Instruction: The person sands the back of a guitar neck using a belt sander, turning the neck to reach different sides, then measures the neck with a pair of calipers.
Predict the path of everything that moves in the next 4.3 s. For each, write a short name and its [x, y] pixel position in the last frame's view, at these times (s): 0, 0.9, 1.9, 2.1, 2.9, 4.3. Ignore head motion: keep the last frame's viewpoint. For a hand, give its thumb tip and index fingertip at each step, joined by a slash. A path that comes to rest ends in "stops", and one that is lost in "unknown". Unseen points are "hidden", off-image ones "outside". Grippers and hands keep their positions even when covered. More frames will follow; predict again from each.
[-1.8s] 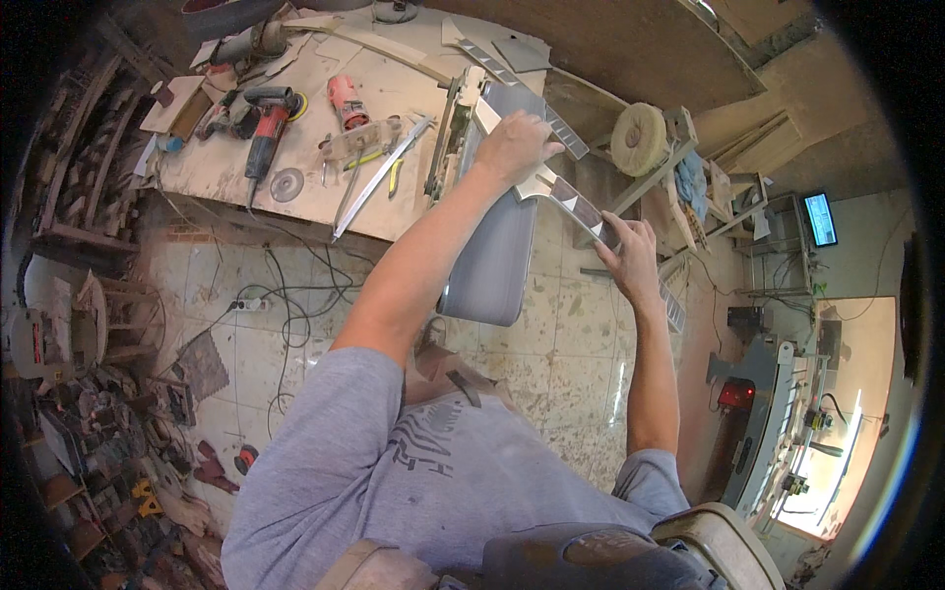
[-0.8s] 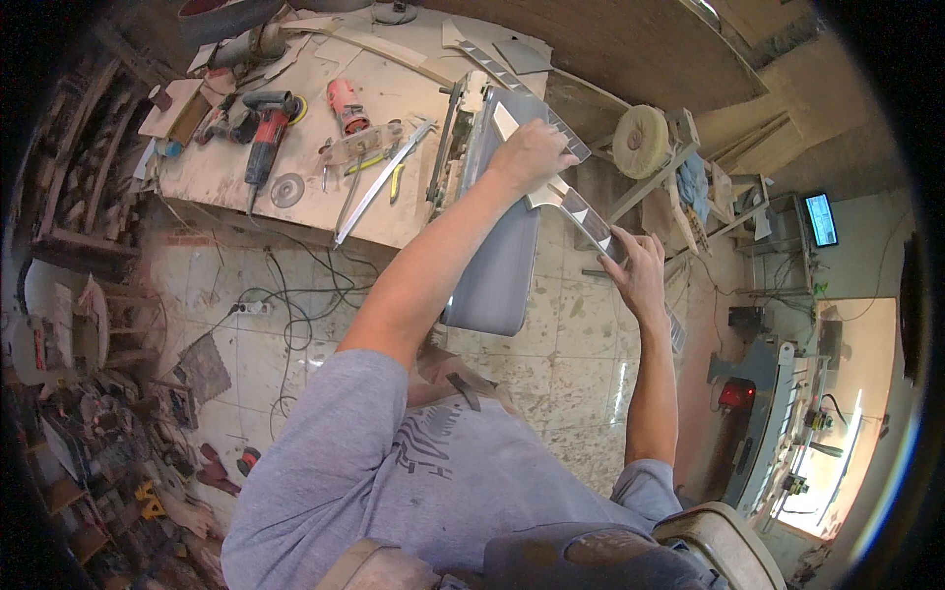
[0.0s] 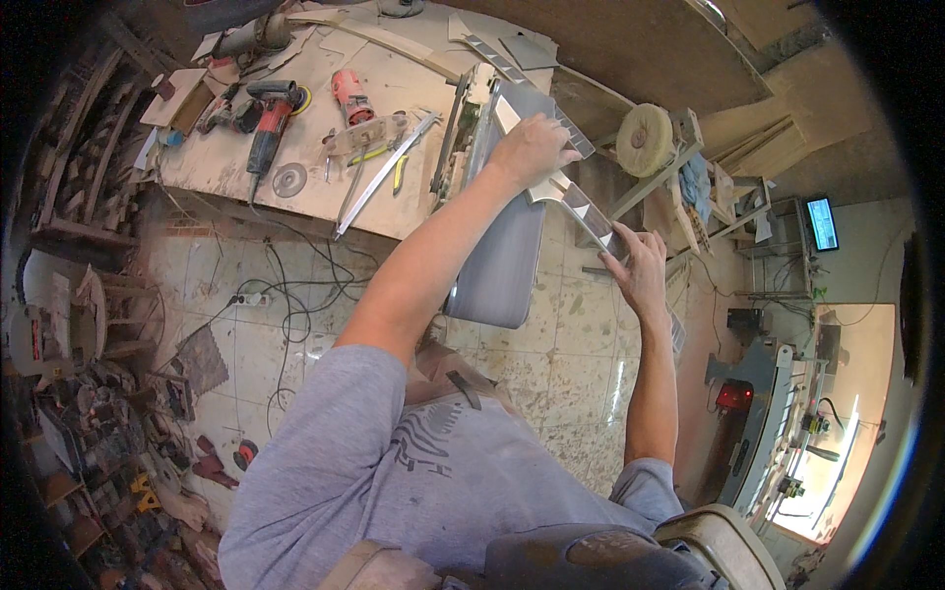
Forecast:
wooden guitar neck with inlaid fretboard: [602, 232] [601, 231] [599, 232] [598, 233] [601, 227] [602, 202]
left hand: [578, 158]/[556, 148] [581, 140]/[559, 147] [568, 130]/[551, 148] [565, 133]/[551, 147] [549, 161]/[538, 155] [541, 155]/[535, 150]
right hand: [606, 257]/[618, 225] [608, 260]/[619, 227] [605, 260]/[616, 227] [604, 261]/[615, 227] [608, 252]/[615, 220] [616, 228]/[615, 193]

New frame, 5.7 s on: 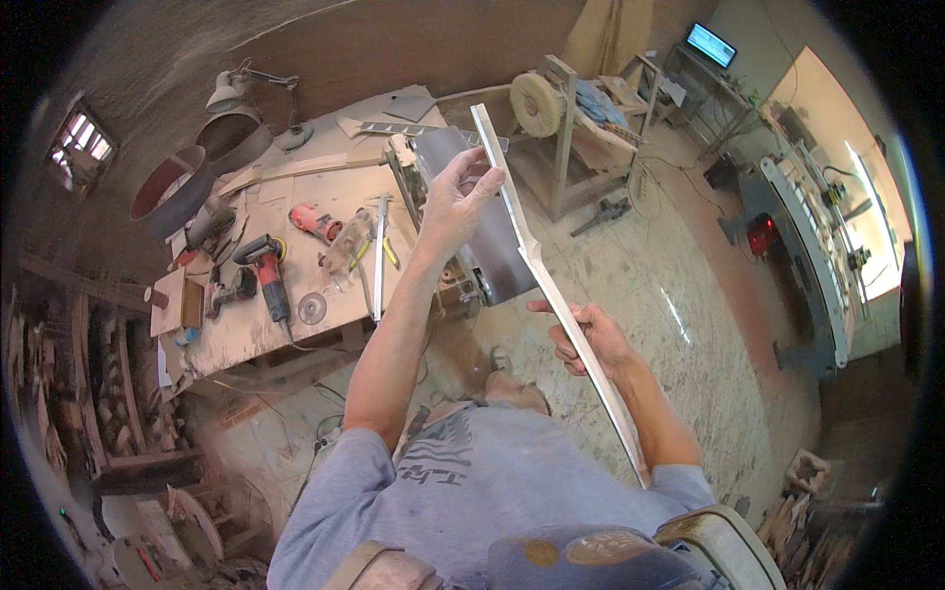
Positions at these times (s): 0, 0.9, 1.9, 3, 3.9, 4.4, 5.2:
wooden guitar neck with inlaid fretboard: [565, 317] [467, 307] [489, 354] [582, 362] [590, 367] stops
left hand: [500, 170]/[490, 149] [383, 185]/[407, 181] [321, 291]/[363, 271] [446, 284]/[491, 284] [451, 286]/[496, 285] [449, 285]/[492, 291] [453, 288]/[490, 291]
right hand: [574, 311]/[533, 307] [462, 307]/[449, 331] [479, 432]/[489, 382] [578, 370]/[601, 350] [580, 368]/[605, 352] [567, 367]/[595, 350] [569, 359]/[592, 342]

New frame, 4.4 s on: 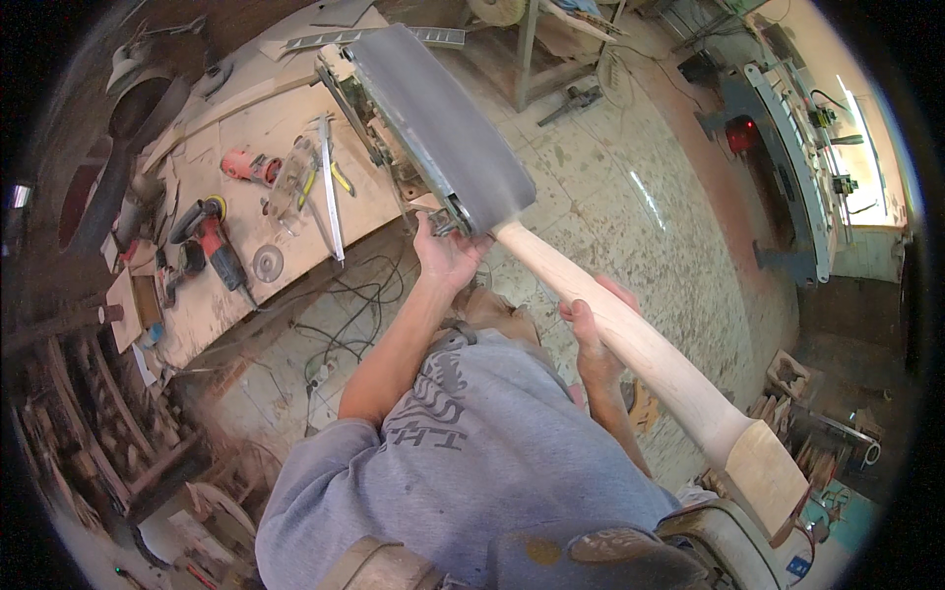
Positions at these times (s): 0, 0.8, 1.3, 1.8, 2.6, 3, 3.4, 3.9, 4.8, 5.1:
wooden guitar neck with inlaid fretboard: [594, 298] [601, 299] [611, 296] [609, 296] [596, 283] [506, 303] [490, 306] [474, 297] [557, 236] [572, 180]
left hand: [418, 208]/[467, 206] [423, 209]/[465, 205] [424, 207]/[468, 201] [423, 208]/[467, 203] [421, 213]/[458, 208] [360, 292]/[389, 265] [327, 297]/[360, 266] [316, 296]/[364, 282] [420, 95]/[468, 94] [494, 70]/[477, 75]
right hand: [575, 305]/[602, 279] [577, 296]/[599, 272] [577, 287]/[603, 263] [579, 287]/[603, 263] [589, 291]/[602, 264] [562, 330]/[554, 300] [550, 337]/[548, 304] [543, 330]/[526, 296] [554, 241]/[544, 201] [562, 188]/[560, 149]

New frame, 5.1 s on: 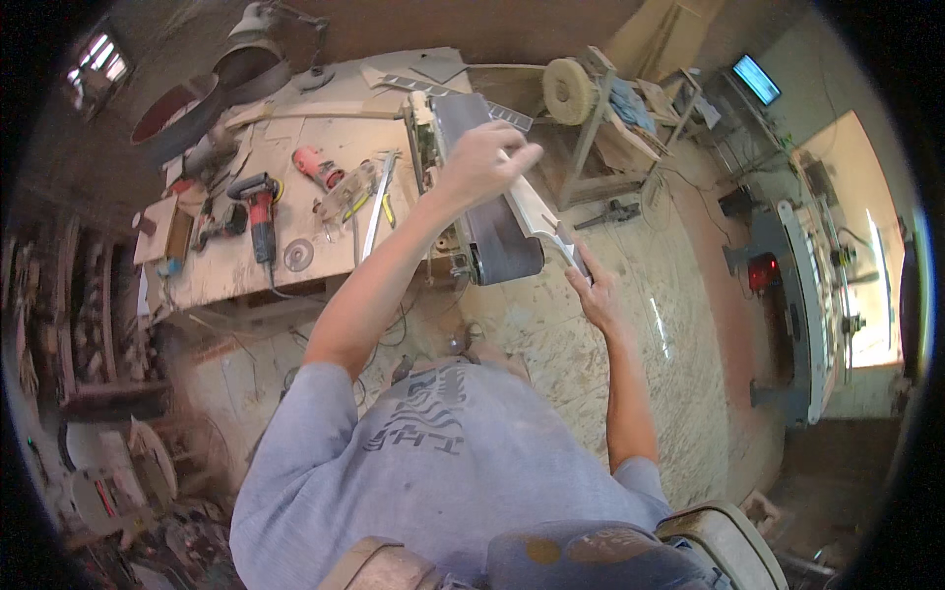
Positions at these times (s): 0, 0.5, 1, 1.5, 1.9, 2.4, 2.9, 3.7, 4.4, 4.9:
wooden guitar neck with inlaid fretboard: [576, 261] [574, 201] [568, 178] [566, 172] [568, 172] [574, 176] [576, 171] stops
left hand: [535, 151]/[522, 153] [530, 147]/[508, 151] [526, 133]/[504, 135] [519, 130]/[505, 129] [519, 128]/[503, 127] [529, 129]/[509, 128] [531, 122]/[510, 124] [528, 116]/[509, 120] stops
right hand: [568, 269]/[575, 236] [564, 215]/[563, 176] [565, 191]/[562, 156] [566, 186]/[568, 164] [567, 184]/[572, 168] [579, 193]/[581, 171] [581, 190]/[582, 167] [582, 179]/[581, 158] stops

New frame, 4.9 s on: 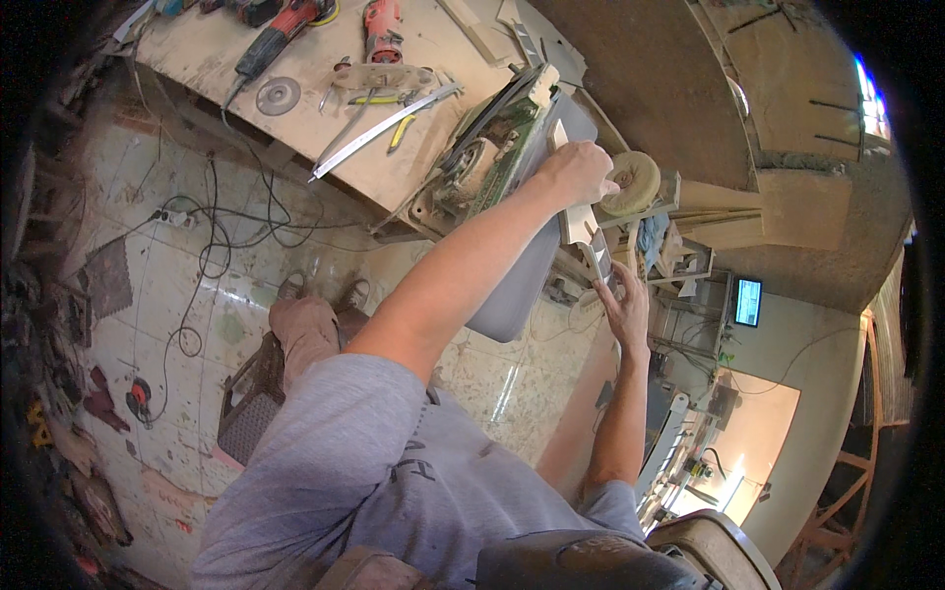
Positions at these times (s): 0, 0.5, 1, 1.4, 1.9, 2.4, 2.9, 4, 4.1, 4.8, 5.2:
wooden guitar neck with inlaid fretboard: [604, 265] [595, 262] [587, 260] [588, 272] [584, 264] [588, 271] [583, 262] [588, 268] [590, 267] [594, 259] [602, 256]
left hand: [615, 191]/[593, 178] [596, 189]/[579, 172] [584, 185]/[573, 170] [592, 200]/[580, 187] [586, 186]/[568, 172] [602, 164]/[571, 173] [586, 194]/[568, 172] [594, 202]/[582, 181] [597, 203]/[583, 181] [608, 194]/[589, 176] [606, 189]/[590, 173]
right hand: [598, 284]/[612, 262] [587, 281]/[603, 260] [573, 275]/[593, 263] [579, 292]/[595, 278] [574, 283]/[591, 267] [573, 288]/[591, 271] [569, 277]/[589, 261] [573, 288]/[594, 271] [575, 287]/[597, 273] [581, 285]/[602, 267] [592, 282]/[608, 261]

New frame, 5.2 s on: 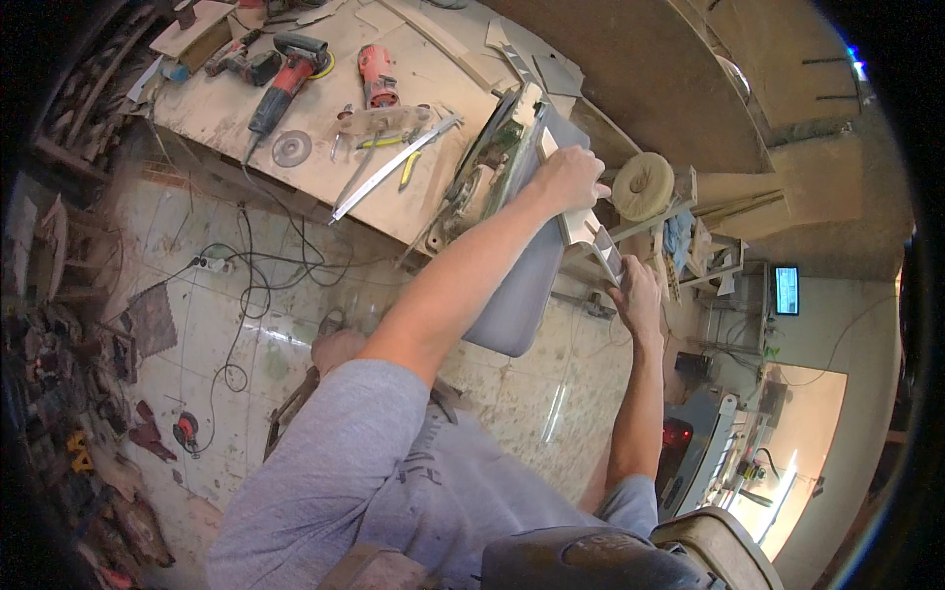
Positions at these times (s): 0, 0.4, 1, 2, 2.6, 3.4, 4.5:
left hand: [606, 194]/[588, 181] [589, 192]/[574, 177] [591, 194]/[572, 181] [587, 208]/[572, 191] [589, 204]/[574, 188] [587, 197]/[583, 172] [588, 196]/[587, 173]
right hand: [609, 289]/[622, 266] [611, 279]/[620, 249] [610, 270]/[622, 244] [600, 297]/[616, 269] [604, 291]/[619, 263] stops

